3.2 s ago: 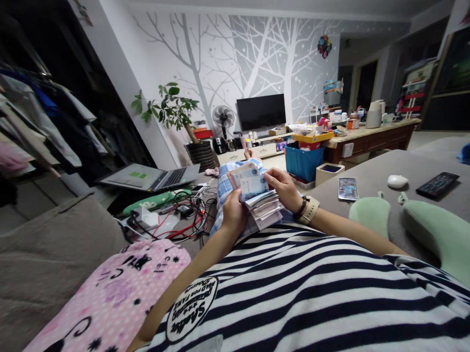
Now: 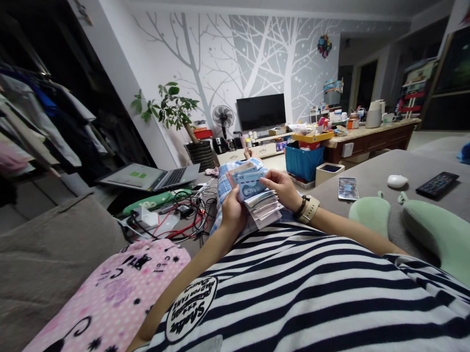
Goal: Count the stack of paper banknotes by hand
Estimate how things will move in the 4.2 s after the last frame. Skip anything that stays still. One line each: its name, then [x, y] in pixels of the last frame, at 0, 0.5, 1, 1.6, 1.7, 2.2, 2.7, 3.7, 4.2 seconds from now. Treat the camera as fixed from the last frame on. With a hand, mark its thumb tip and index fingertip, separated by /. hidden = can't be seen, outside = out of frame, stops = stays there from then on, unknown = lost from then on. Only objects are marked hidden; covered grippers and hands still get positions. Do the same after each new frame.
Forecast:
right hand: [252, 178]/[267, 184] [252, 178]/[267, 183] [253, 177]/[266, 184] [257, 173]/[269, 187] [259, 170]/[268, 186] [253, 175]/[268, 184] [256, 173]/[268, 184] [259, 169]/[271, 186] [250, 176]/[268, 183]

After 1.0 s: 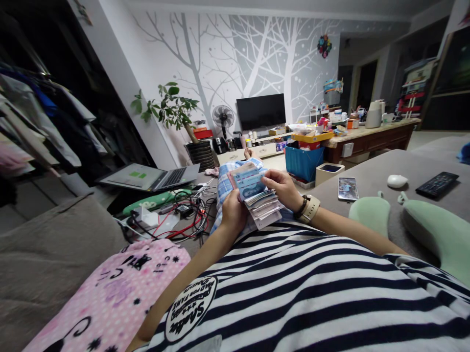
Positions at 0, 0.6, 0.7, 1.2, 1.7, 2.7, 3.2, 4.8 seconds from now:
right hand: [253, 177]/[266, 184] [257, 173]/[269, 187] [259, 170]/[268, 186] [253, 175]/[268, 184] [256, 173]/[268, 184] [259, 169]/[271, 186] [250, 175]/[268, 183] [254, 176]/[267, 182]

